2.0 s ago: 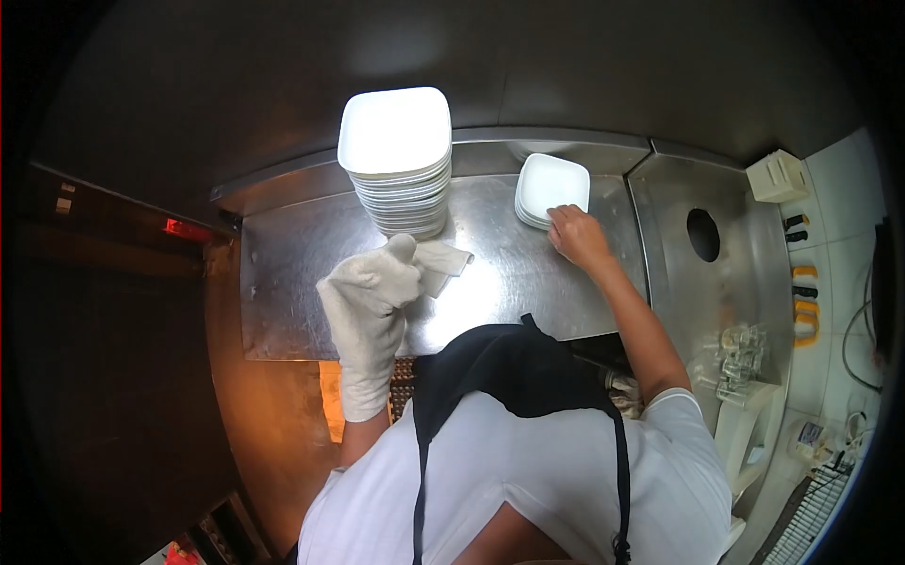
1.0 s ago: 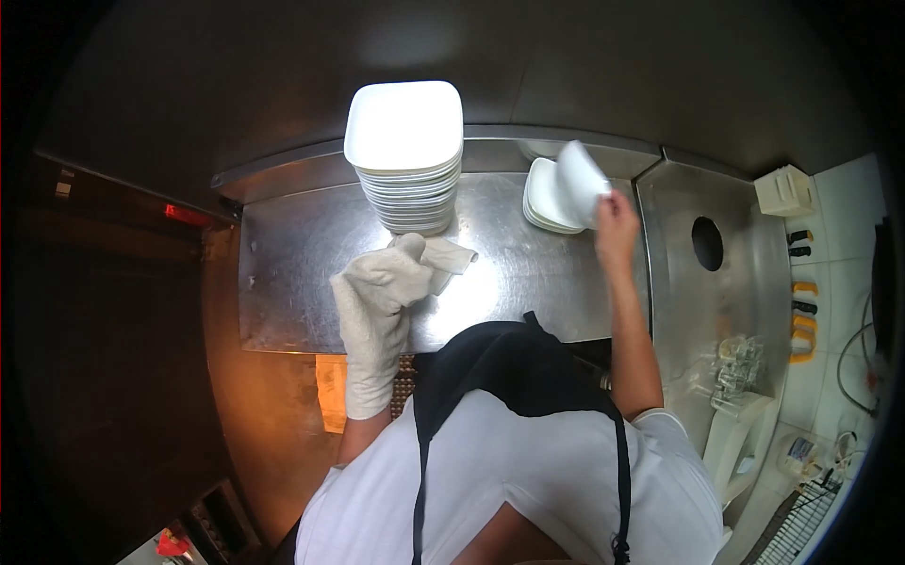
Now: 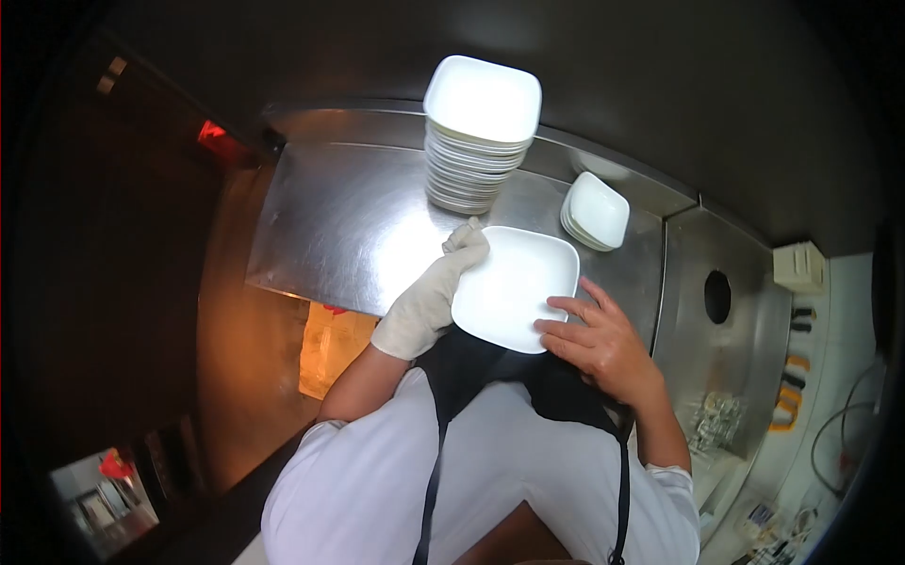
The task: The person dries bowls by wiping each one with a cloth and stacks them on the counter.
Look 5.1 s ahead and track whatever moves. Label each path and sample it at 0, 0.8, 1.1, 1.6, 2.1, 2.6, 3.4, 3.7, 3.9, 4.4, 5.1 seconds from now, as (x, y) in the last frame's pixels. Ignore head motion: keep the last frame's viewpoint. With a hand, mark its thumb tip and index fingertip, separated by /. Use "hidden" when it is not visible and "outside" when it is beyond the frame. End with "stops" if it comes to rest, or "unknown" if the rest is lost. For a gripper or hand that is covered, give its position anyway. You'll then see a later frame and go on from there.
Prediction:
off-white drying cloth: (427, 301) (347, 321) (399, 287) (380, 321) (392, 307) (402, 310) (420, 249) (416, 172) (432, 159) (389, 142) (394, 235)
white square bowl: (515, 288) (360, 224) (342, 221) (402, 243) (429, 254) (389, 225) (402, 161) (470, 81) (486, 94) stops
white square bowl: (598, 209) (598, 209) (598, 209) (598, 209) (598, 209) (598, 209) (598, 209) (598, 209) (598, 209) (598, 209) (724, 256)
left hand: (485, 247)/(505, 241) (290, 211)/(320, 192) (275, 225)/(298, 212) (385, 254)/(369, 242) (364, 241)/(360, 229) (354, 221)/(360, 217) (351, 151)/(345, 149) (417, 56)/(400, 65) (446, 43)/(443, 57) (385, 44)/(415, 64) (426, 226)/(407, 193)
right hand: (566, 351)/(550, 339) (523, 297)/(514, 277) (576, 291)/(558, 244) (433, 237)/(438, 223) (432, 229)/(446, 214) (478, 260)/(470, 226) (466, 264)/(442, 256) (470, 283)/(462, 283) (491, 274)/(485, 278) (588, 239)/(598, 223) (718, 282)/(717, 274)

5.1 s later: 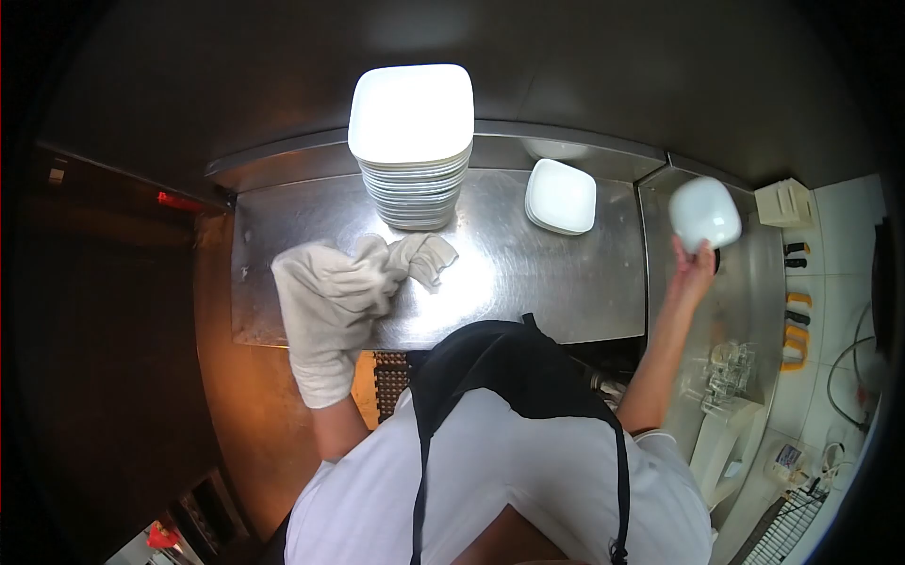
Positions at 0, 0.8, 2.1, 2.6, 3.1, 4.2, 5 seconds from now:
off-white drying cloth: (339, 294) (388, 333) (339, 350) (329, 362) (330, 363) (346, 274) (344, 169)
white square bowl: (704, 215) (469, 272) (338, 246) (331, 281) (338, 272) (340, 159) (412, 105)
left hand: (370, 275)/(342, 246) (472, 283)/(467, 248) (295, 282)/(306, 266) (303, 287)/(308, 279) (304, 286)/(304, 273) (335, 181)/(324, 160) (347, 71)/(350, 80)
right hand: (703, 243)/(700, 234) (521, 327)/(508, 312) (332, 297)/(329, 278) (372, 310)/(365, 296) (389, 313)/(377, 301) (418, 312)/(407, 313) (443, 284)/(446, 284)

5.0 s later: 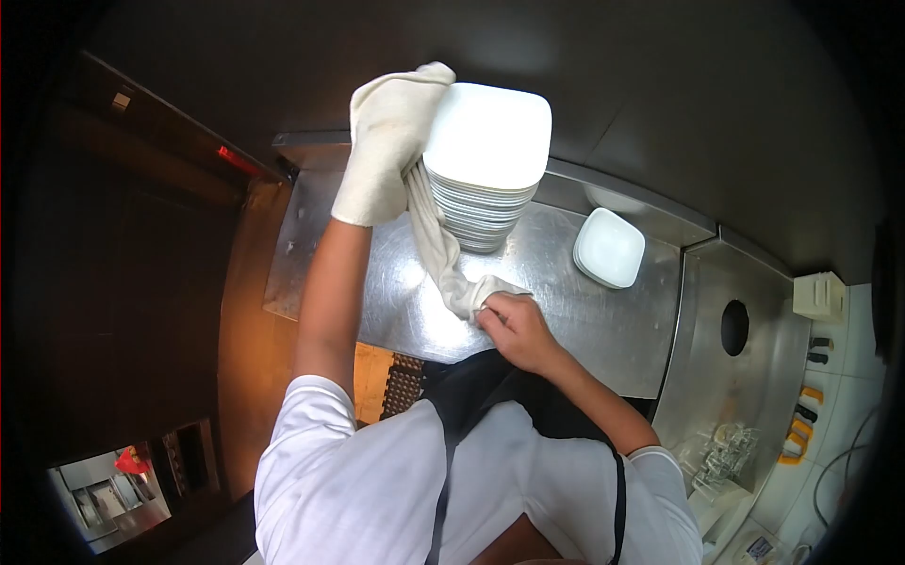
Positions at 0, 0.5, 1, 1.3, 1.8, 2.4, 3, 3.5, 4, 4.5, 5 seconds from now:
off-white drying cloth: (413, 184) (348, 247) (365, 299) (350, 319) (408, 393) (380, 450) (264, 511) (225, 501) (195, 489) (185, 457) (171, 447)
white square bowl: (611, 247) (611, 247) (622, 244) (763, 323) (471, 340) (397, 400) (236, 482) (186, 466) (124, 461) (156, 461) (155, 425)
left hand: (433, 89)/(434, 98) (322, 174)/(352, 189) (358, 245)/(376, 265) (371, 289)/(378, 289) (419, 316)/(433, 307) (368, 421)/(353, 406) (232, 491)/(220, 482) (177, 472)/(183, 468) (127, 467)/(128, 463) (162, 459)/(157, 464) (162, 444)/(159, 439)
right hand: (480, 312)/(484, 312) (611, 288)/(614, 275) (630, 281)/(634, 279) (756, 351)/(756, 333) (510, 396)/(493, 396) (444, 376)/(434, 331) (261, 444)/(253, 426) (232, 429)/(227, 425) (219, 373)/(220, 372) (179, 377)/(181, 378) (163, 437)/(154, 431)

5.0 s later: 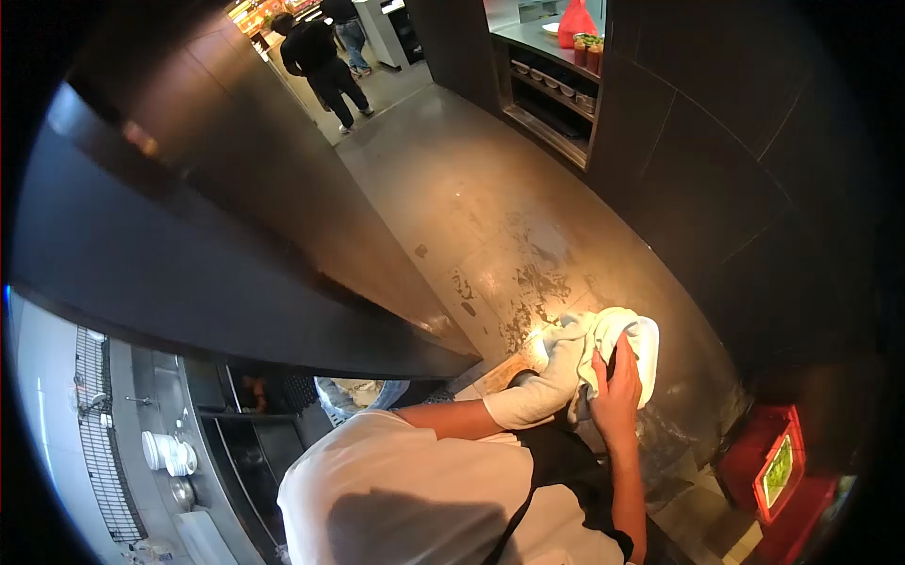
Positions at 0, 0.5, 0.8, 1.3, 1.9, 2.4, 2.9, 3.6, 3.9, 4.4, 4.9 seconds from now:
off-white drying cloth: (568, 364) (565, 324) (559, 330) (570, 347) (577, 359) (566, 355) (567, 340) (533, 317) (535, 320) (549, 307) (568, 306)
white square bowl: (626, 356) (628, 318) (624, 320) (629, 332) (650, 343) (630, 330) (633, 325) (596, 308) (587, 308) (604, 299) (628, 292)
left hand: (590, 332)/(603, 325) (586, 291)/(596, 294) (597, 293)/(598, 297) (606, 307)/(599, 311) (615, 319)/(621, 318) (591, 311)/(601, 306) (595, 316)/(598, 307) (566, 292)/(572, 292) (546, 298)/(545, 296) (567, 295)/(572, 288) (594, 291)/(594, 273)
right hand: (597, 359)/(622, 330) (583, 329)/(604, 305) (580, 345)/(588, 328) (596, 370)/(602, 354) (615, 351)/(623, 341) (613, 378)/(613, 362) (609, 321)/(616, 308) (562, 312)/(569, 310) (585, 318)/(590, 311) (579, 334)/(584, 326) (591, 299)/(597, 295)

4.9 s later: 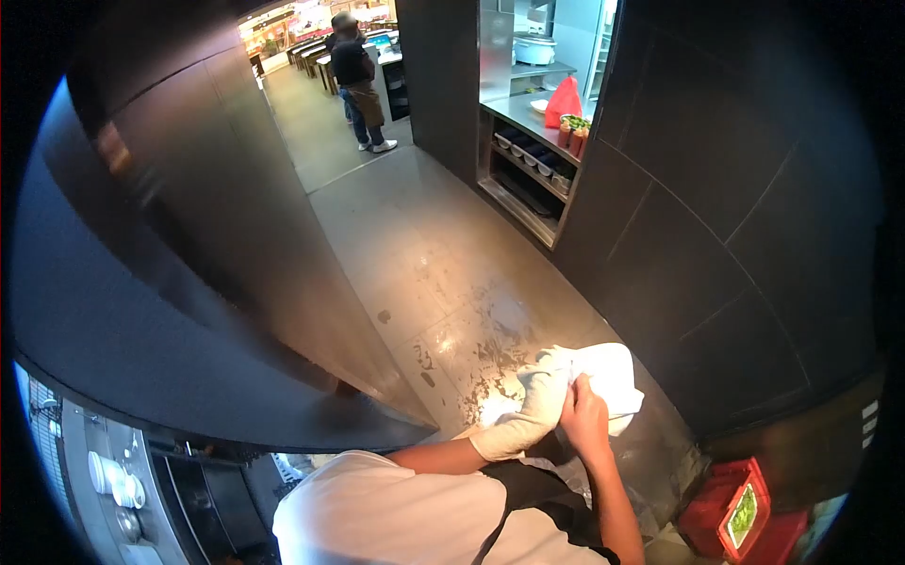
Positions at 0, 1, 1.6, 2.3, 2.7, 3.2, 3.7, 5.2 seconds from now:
off-white drying cloth: (544, 395) (602, 416) (622, 405) (580, 533) outside outside outside hidden
white square bowl: (600, 381) (579, 359) (609, 387) (619, 549) outside outside outside hidden
left hand: (568, 380)/(569, 364) (552, 371)/(560, 362) (611, 426)/(621, 415) (612, 524)/(622, 518) (587, 549)/(596, 544) outside outside unknown
right hand: (569, 392)/(575, 388) (633, 411)/(648, 395) (617, 425)/(609, 412) outside/(599, 555) outside outside outside unknown

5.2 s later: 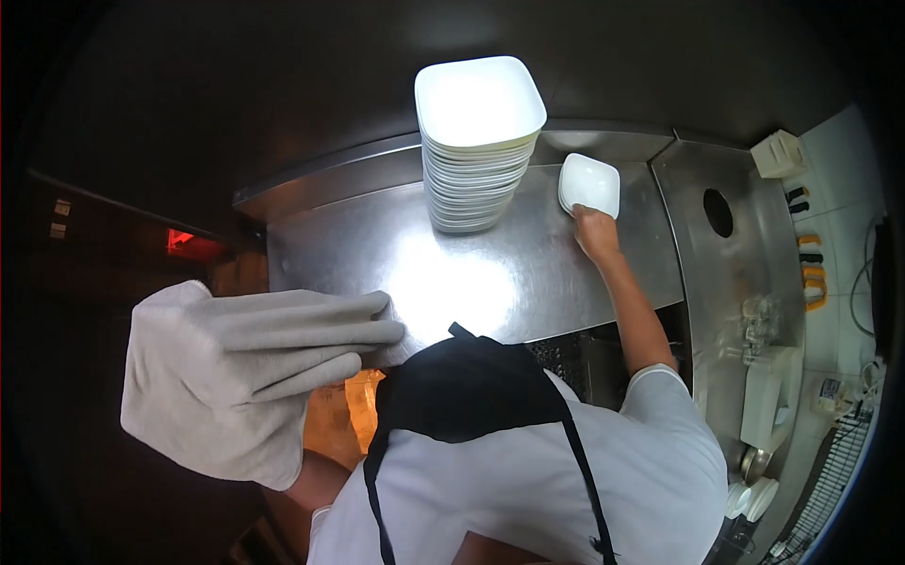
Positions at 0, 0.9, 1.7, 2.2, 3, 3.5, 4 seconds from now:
off-white drying cloth: (233, 367) (285, 362) (380, 372) (322, 391) (326, 381) (315, 371) (328, 322)
white square bowl: (591, 184) (565, 228) (464, 300) (234, 320) (331, 302) (318, 260) (318, 265)
white square bowl: (585, 192) (562, 239) stops
left hand: (245, 372)/(232, 364) (272, 377)/(264, 364) (418, 284)/(442, 267) (186, 368)/(191, 338) (285, 324)/(285, 317) (285, 316)/(276, 307) (324, 290)/(319, 279)
right hand: (576, 223)/(577, 216) (592, 219)/(601, 211) (500, 255)/(495, 247) (440, 329)/(432, 311) (315, 293)/(312, 271) (313, 325)/(311, 303) (352, 341)/(323, 299)

